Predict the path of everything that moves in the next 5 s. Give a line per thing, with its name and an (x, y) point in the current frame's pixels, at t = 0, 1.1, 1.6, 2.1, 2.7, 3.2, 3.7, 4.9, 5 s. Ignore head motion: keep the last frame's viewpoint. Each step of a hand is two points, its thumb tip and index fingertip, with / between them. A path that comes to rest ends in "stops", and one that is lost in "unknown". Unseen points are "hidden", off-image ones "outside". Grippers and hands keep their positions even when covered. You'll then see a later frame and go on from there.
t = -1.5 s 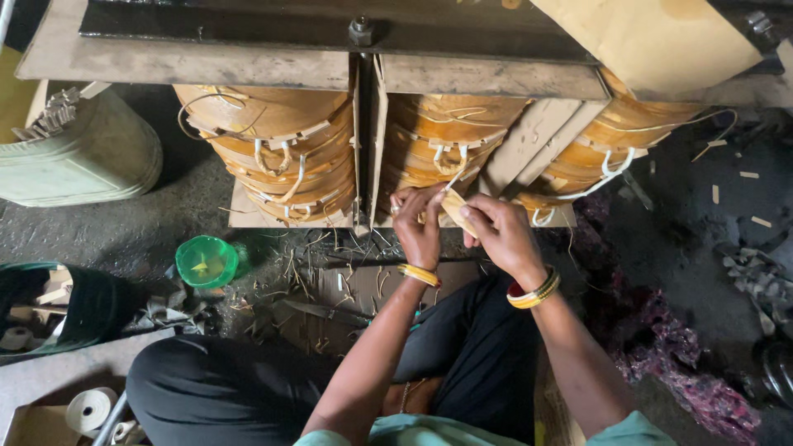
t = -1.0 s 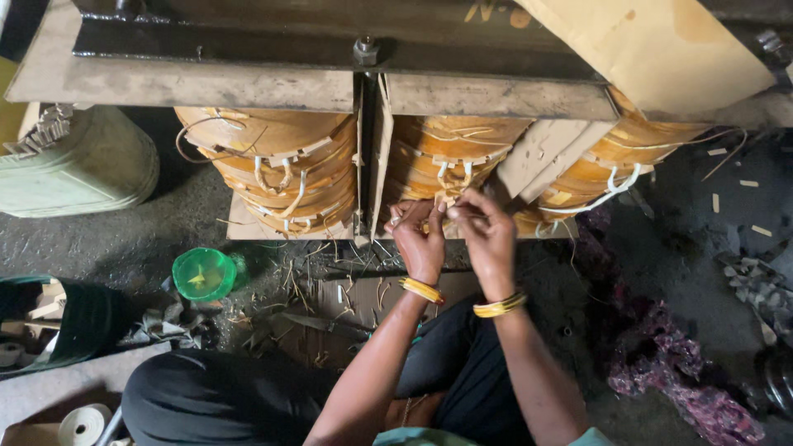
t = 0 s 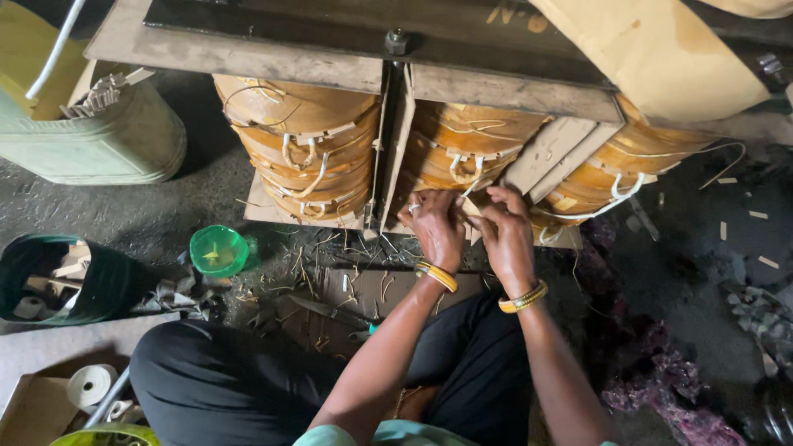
short tan paper strip: (470, 207) (463, 184) (479, 190) (478, 192) (469, 211) (463, 196) (464, 201) hidden hidden
left hand: (455, 212)/(458, 198) (454, 199)/(448, 193) (470, 211)/(471, 197) (475, 216)/(470, 193) (452, 201)/(455, 204) (454, 193)/(458, 187) (454, 199)/(455, 192) (455, 202)/(453, 189) (456, 206)/(455, 190)
right hand: (473, 216)/(478, 211) (462, 187)/(475, 187) (357, 275)/(357, 255) (227, 254)/(174, 230) (353, 292)/(358, 252) (475, 220)/(465, 206) (484, 223)/(476, 211) (472, 203)/(466, 197) (472, 205)/(466, 196)

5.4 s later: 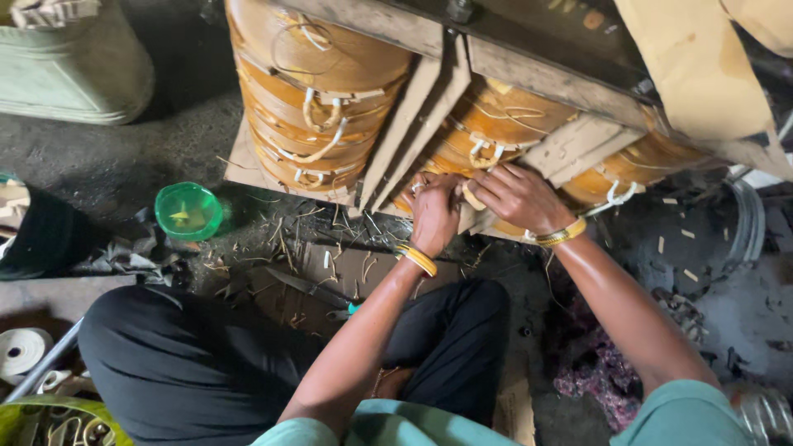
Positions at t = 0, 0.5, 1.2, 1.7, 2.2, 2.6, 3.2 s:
short tan paper strip: (472, 196) (462, 176) (458, 189) (460, 192) (461, 188) hidden hidden
left hand: (458, 193)/(465, 182) (466, 186)/(459, 188) (456, 188)/(453, 179) (448, 194)/(455, 181) (463, 185)/(464, 184) (460, 187)/(459, 191) (441, 212)/(451, 185)
right hand: (488, 193)/(473, 182) (473, 177)/(481, 179) (479, 193)/(469, 184) (483, 198)/(469, 187) (472, 190)/(469, 181) (482, 211)/(477, 202) (485, 208)/(479, 194)

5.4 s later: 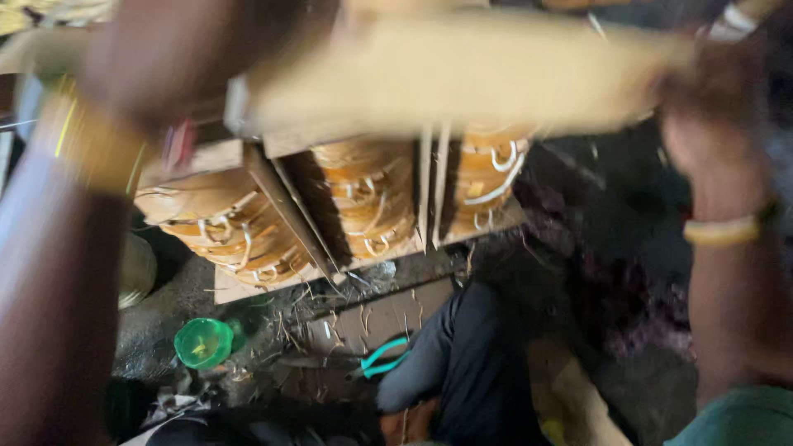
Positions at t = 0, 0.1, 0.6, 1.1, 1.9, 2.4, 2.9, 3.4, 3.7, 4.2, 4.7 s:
long wide tan paper strip: (458, 74) (439, 249) (401, 382) (436, 368) (387, 364) (383, 365) (364, 362) (338, 328) stops
folded narrow tan paper strip: hidden hidden hidden hidden hidden hidden (496, 359) (325, 393) (204, 439) (178, 425) (294, 376)
left hand: (282, 58)/(288, 41) (318, 225)/(326, 213) (445, 374)/(449, 343) (449, 348)/(450, 344) (456, 337)/(467, 333) (460, 360)/(470, 358) (472, 369)/(478, 359) (289, 436)/(296, 422) outside outside (274, 344)/(281, 333)
right hand: (648, 91)/(644, 98) (585, 220)/(579, 219) (518, 342)/(512, 337) (540, 340)/(534, 335) (531, 342)/(522, 336) (542, 355)/(531, 354) (496, 322)/(493, 299) (370, 306)/(361, 287) (222, 341)/(178, 335) (235, 343)/(189, 345) (325, 333)/(286, 320)

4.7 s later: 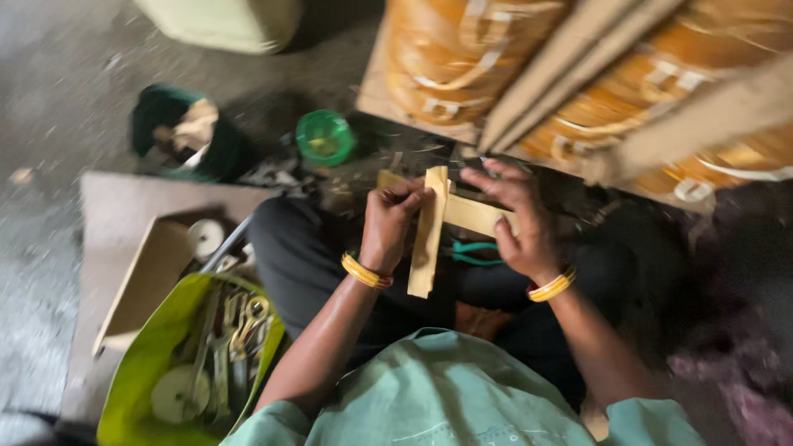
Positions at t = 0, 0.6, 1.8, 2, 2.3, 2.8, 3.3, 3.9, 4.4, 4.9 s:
folded narrow tan paper strip: (429, 232) (605, 256) (727, 222) (734, 218) (734, 223) (734, 216) (730, 211) (736, 205) (739, 199) (739, 168)
left hand: (426, 192)/(435, 184) (616, 223)/(621, 207) (732, 180)/(758, 157) (737, 179)/(763, 156) (740, 174)/(752, 164) (729, 184)/(739, 169) (725, 199)/(744, 180) (715, 190)/(748, 165) (698, 197)/(736, 175) (718, 173)/(708, 164)
right hand: (500, 216)/(484, 184) (662, 253)/(675, 234) (728, 195)/(732, 174) (723, 193)/(726, 172) (718, 190)/(722, 175) (723, 192)/(718, 185) (721, 196)/(719, 189) (721, 207)/(721, 198) (747, 200)/(731, 203) (745, 181)/(757, 174)

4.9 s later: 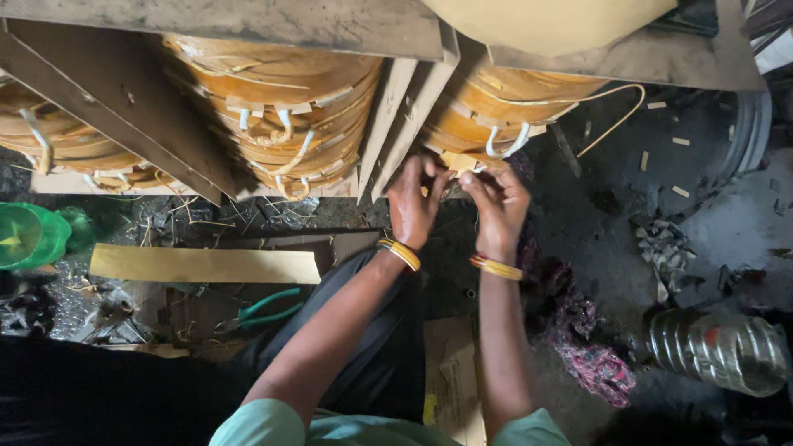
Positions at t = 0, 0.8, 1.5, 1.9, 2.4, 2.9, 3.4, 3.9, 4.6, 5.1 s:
folded narrow tan paper strip: (461, 164) (472, 180) (475, 201) (474, 194) (482, 165) (479, 178) (499, 162) (482, 194) (473, 166) hidden
left hand: (447, 172)/(435, 166) (460, 184)/(461, 164) (457, 182)/(464, 165) (446, 178)/(450, 166) (453, 179)/(458, 163) (464, 184)/(466, 165) (469, 187)/(472, 165) (464, 177)/(468, 166) (460, 171)/(454, 162) (463, 179)/(466, 165)
right hand: (470, 176)/(477, 166) (471, 189)/(481, 173) (481, 209)/(479, 220) (493, 172)/(471, 183) (468, 168)/(475, 159) (478, 189)/(488, 169) (472, 188)/(486, 171) (489, 207)/(485, 214) (488, 171)/(491, 159) (481, 167)/(482, 162)

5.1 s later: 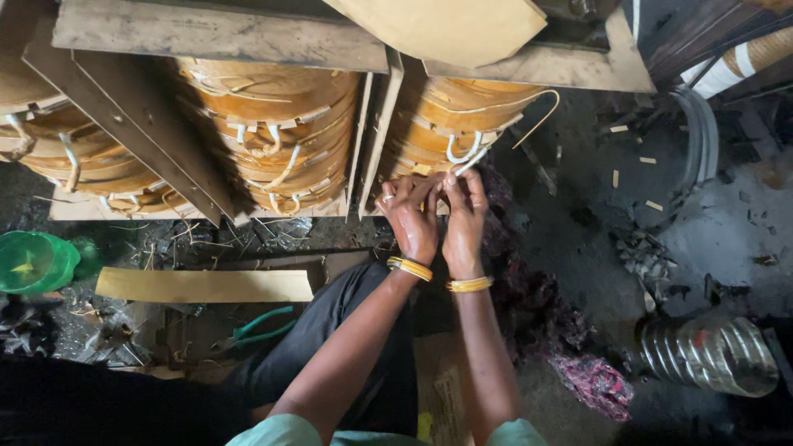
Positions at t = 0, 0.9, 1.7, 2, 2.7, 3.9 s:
left hand: (435, 190)/(437, 178) (444, 191)/(444, 175) (438, 190)/(435, 181) (441, 182)/(435, 181) (452, 185)/(451, 175) (443, 182)/(439, 180)

